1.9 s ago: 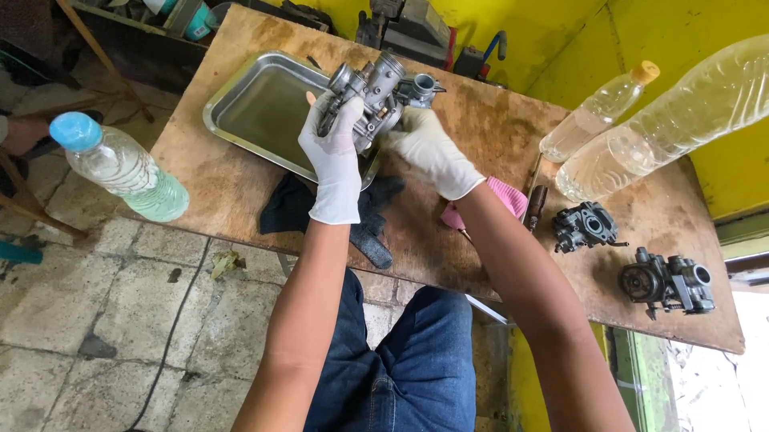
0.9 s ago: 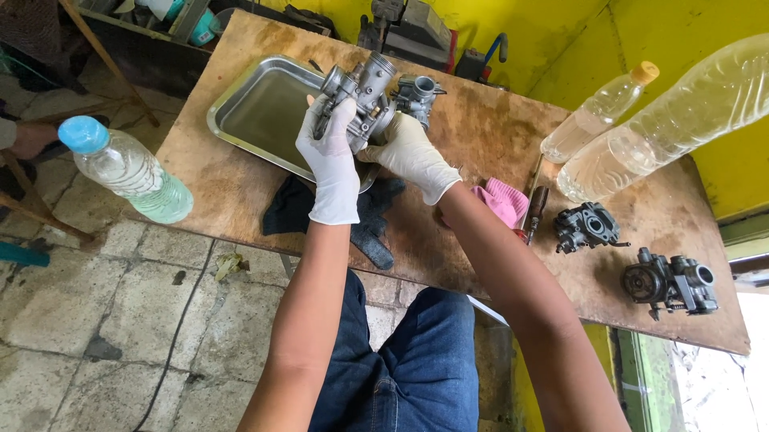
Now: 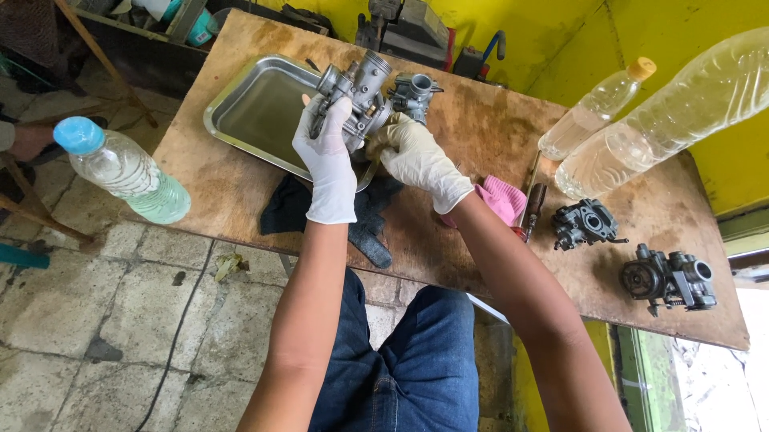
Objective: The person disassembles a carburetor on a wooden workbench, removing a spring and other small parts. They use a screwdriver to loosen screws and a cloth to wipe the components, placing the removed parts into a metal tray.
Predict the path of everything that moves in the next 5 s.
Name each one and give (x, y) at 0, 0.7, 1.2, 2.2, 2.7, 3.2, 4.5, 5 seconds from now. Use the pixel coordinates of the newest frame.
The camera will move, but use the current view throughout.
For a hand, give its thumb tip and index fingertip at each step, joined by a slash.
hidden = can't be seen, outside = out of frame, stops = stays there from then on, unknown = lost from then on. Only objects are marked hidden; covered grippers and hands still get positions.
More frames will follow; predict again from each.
silver carburetor body: (358, 96) (366, 99) (389, 106) (441, 130) (459, 125) (450, 131) (460, 155) (459, 153)
left hand: (347, 94)/(330, 91) (359, 95)/(337, 91) (379, 100)/(355, 92) (449, 144)/(428, 105) (466, 138)/(453, 97) (456, 144)/(442, 104) (453, 167)/(458, 126) (457, 162)/(457, 111)
right hand: (381, 151)/(365, 141) (409, 142)/(400, 121) (462, 107)/(454, 96) (490, 118)/(472, 137) (507, 112)/(486, 140) (495, 124)/(479, 145) (499, 128)/(479, 142) (488, 131)/(473, 136)

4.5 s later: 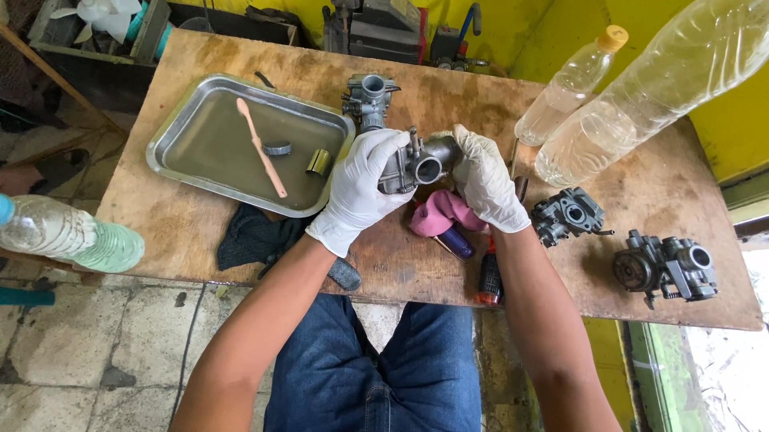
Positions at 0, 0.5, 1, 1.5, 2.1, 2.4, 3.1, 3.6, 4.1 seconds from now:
silver carburetor body: (418, 163) (412, 163) (410, 160) (405, 158) (366, 135) (365, 140) (372, 149) (361, 216) (364, 243)
pink cloth: (445, 212) (445, 212) (445, 212) (445, 212) (438, 213) (455, 181) (452, 196) stops
left hand: (413, 176)/(407, 136) (414, 172)/(399, 122) (406, 171)/(388, 111) (405, 176)/(388, 127) (380, 147)/(344, 108) (381, 150)/(347, 110) (391, 152)/(354, 108) (377, 203)/(347, 163) (362, 238)/(361, 207)
right hand: (458, 128)/(439, 145) (444, 134)/(430, 140) (447, 132)/(435, 137) (444, 131)/(432, 136) (436, 214)/(431, 194) (467, 172)/(467, 156) (453, 215)/(453, 202) (441, 233)/(439, 218) (437, 232)/(440, 213)

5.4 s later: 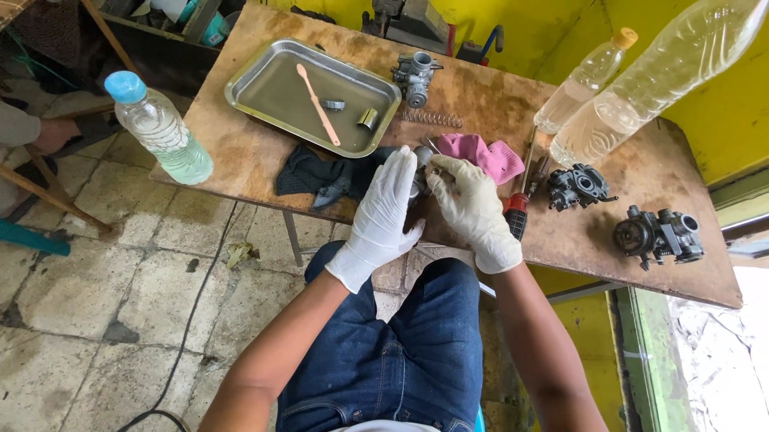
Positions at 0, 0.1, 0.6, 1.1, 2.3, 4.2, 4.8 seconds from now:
pink cloth: (483, 156) (483, 156) (483, 156) (483, 156) (483, 156) (483, 156) (470, 146)
dark rag: (327, 175) (327, 175) (327, 175) (349, 176) (336, 190) (357, 191) (374, 185)
thin brass jet needle: (437, 172) (435, 168) (435, 146) (463, 156) (466, 197) stops
left hand: (420, 220)/(414, 157) (419, 220)/(412, 157) (376, 206)/(347, 155) (360, 190)/(335, 159) (334, 168)/(335, 152) (324, 199)/(319, 163) (375, 177)/(380, 154)
right hand: (428, 178)/(431, 158) (428, 175)/(426, 163) (437, 161)/(436, 148) (453, 159)/(455, 153) (327, 212)/(341, 144) (395, 181)/(396, 145) (476, 156)/(484, 140)

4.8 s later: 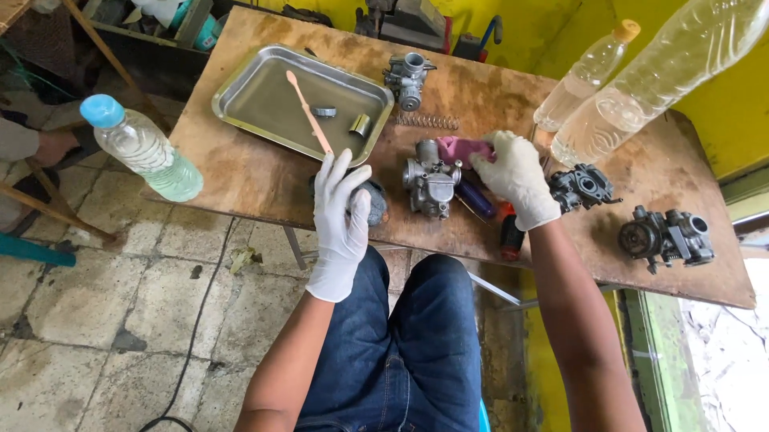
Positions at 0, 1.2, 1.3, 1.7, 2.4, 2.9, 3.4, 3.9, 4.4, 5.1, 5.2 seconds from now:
silver carburetor body: (430, 180) (430, 180) (432, 173) (419, 173) (413, 165) (398, 171) (400, 170) (400, 168) (399, 168) (405, 164) (409, 160)
pink cloth: (466, 151) (486, 129) stops
dark rag: (364, 202) (338, 180) (338, 178) (339, 173) (334, 162) stops
left hand: (365, 193)/(370, 169) (393, 206)/(383, 176) (393, 206)/(384, 176) (393, 205)/(381, 170) (406, 196)/(369, 145) (397, 189)/(381, 167) (400, 186)/(381, 166) (403, 191)/(380, 164) (407, 211)/(375, 156) (401, 221)/(360, 147) (402, 216)/(357, 148)
right hand: (473, 162)/(481, 144) (426, 222)/(445, 151) (428, 222)/(445, 155) (423, 220)/(423, 154) (413, 217)/(409, 151) (432, 200)/(434, 148) (477, 214)/(486, 184) (463, 212)/(469, 180) (452, 205)/(462, 166) (407, 195)/(427, 151) (413, 190)/(438, 150)

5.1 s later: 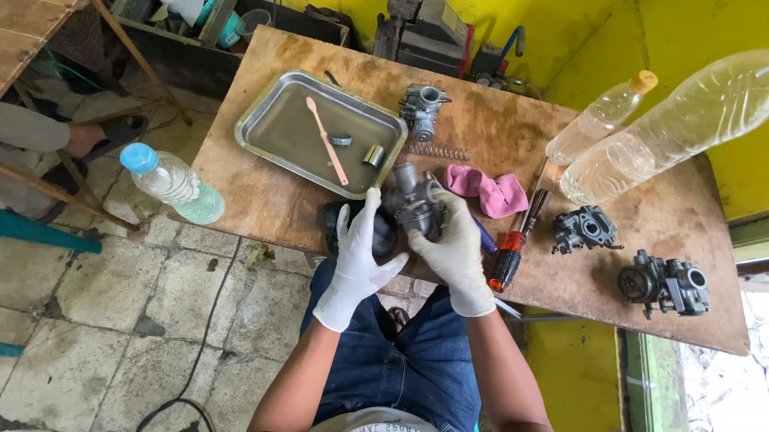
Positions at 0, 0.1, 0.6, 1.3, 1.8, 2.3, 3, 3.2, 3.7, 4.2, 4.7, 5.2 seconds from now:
silver carburetor body: (416, 203) (419, 201) (432, 201) (449, 197) (450, 192) (446, 192) (430, 203) (434, 202) (433, 212) (418, 192) (430, 195) (430, 195)
pink cloth: (487, 191) (487, 191) (487, 191) (487, 191) (487, 191) (487, 191) (487, 191) (487, 191) (487, 191) (487, 191) (462, 178) (477, 181)
right hand: (415, 233)/(437, 192) (422, 230)/(448, 193) (457, 213)/(445, 202) (475, 216)/(436, 200) (475, 215)/(439, 194) (470, 214)/(440, 200) (444, 229)/(448, 198) (447, 225)/(458, 189) (433, 235)/(436, 186) (409, 202)/(413, 168) (464, 176)/(461, 159) (499, 200)/(509, 195)

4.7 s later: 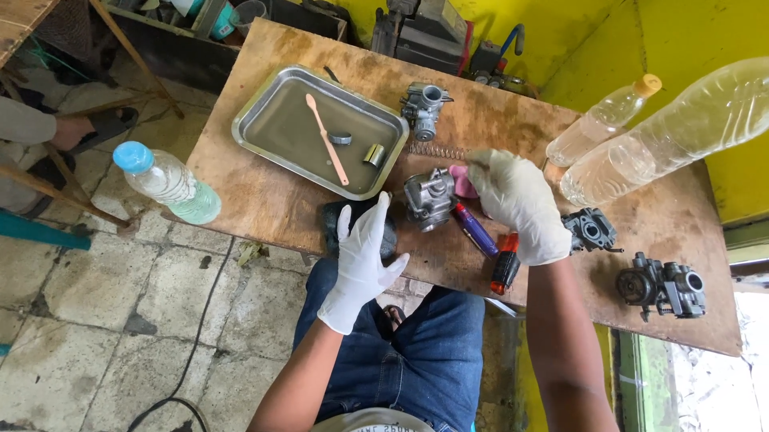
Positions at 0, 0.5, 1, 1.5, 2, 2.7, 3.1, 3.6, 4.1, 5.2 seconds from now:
pink cloth: (466, 181) (480, 183) (497, 193) stops
dark rag: (351, 224) (351, 224) (351, 224) (351, 224) (361, 229) stops
blue-handled screwdriver with red collar: (471, 226) (471, 226) (461, 210) (487, 204) (516, 203) (509, 218) (475, 238) (449, 241) (447, 246) (491, 244)
left hand: (406, 255)/(384, 195) (407, 254)/(387, 196) (406, 255)/(387, 196) (406, 255)/(385, 196) (399, 241)/(376, 196) (415, 234)/(406, 197) (461, 238)/(454, 197) (449, 242)/(465, 217) (448, 247)/(467, 231) (419, 230)/(430, 209)
right hand: (466, 178)/(464, 160) (499, 202)/(509, 197) (458, 227)/(473, 206) (478, 209)/(487, 195) (515, 197)/(512, 183) (511, 204)/(491, 196) (474, 235)/(455, 215) (450, 242)/(436, 235) (441, 251)/(431, 241) (469, 249)/(474, 214)

